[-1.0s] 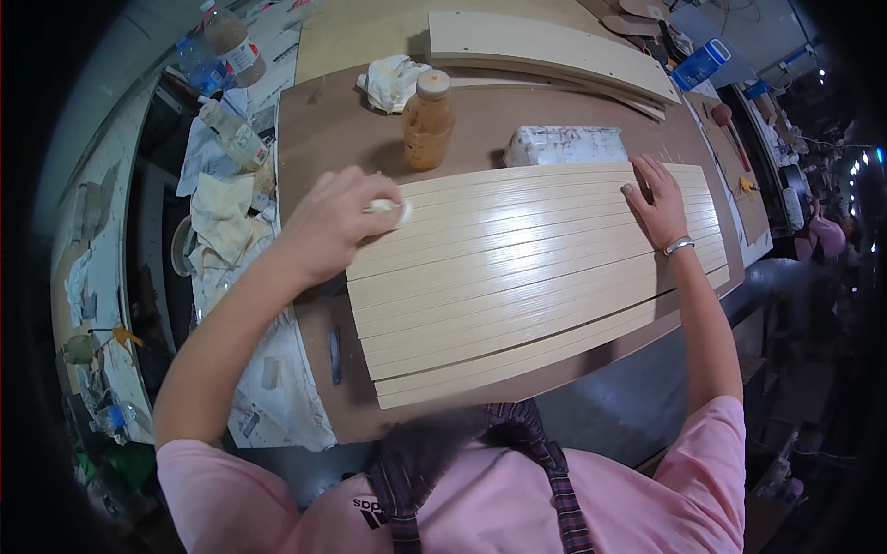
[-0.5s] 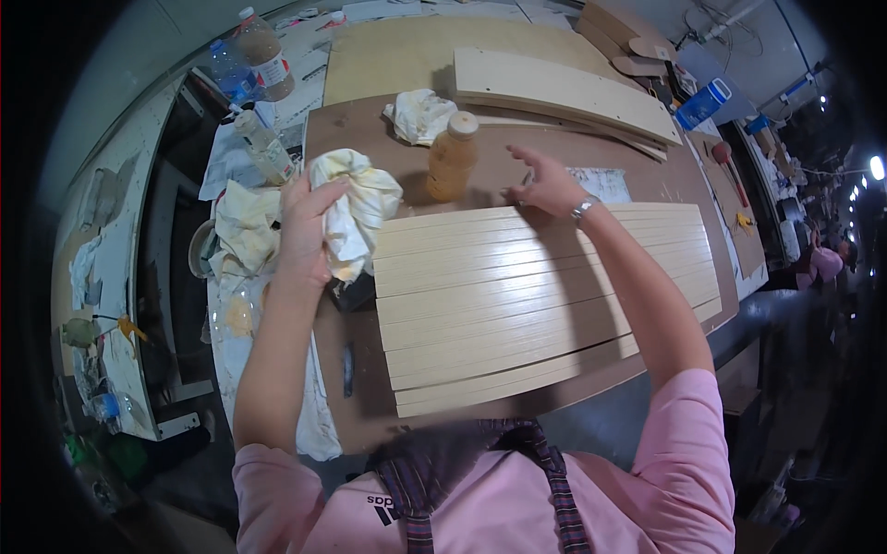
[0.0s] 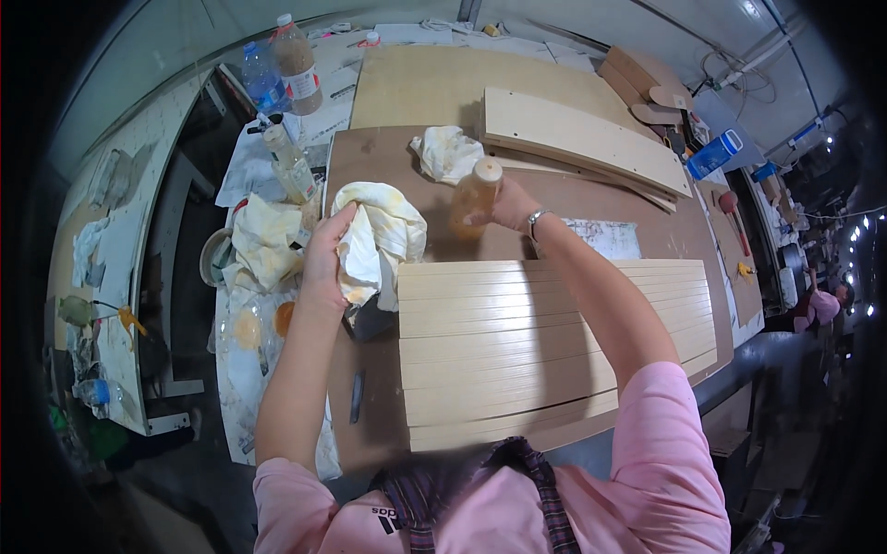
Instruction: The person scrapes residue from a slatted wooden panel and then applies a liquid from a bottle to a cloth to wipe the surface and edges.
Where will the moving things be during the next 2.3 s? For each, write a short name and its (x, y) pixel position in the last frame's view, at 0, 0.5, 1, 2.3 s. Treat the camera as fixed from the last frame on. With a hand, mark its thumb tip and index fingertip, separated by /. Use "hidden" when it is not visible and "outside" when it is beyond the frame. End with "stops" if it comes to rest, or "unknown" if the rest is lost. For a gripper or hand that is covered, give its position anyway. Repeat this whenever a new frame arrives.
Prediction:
stained white cloth: (378, 238) (395, 198) (416, 211) (393, 214)
left hand: (350, 205)/(370, 202) (360, 146)/(357, 135) (403, 229)/(406, 234) (392, 241)/(388, 212)
right hand: (467, 222)/(468, 192) (421, 204)/(414, 202) (430, 203)/(418, 184) (430, 202)/(433, 207)

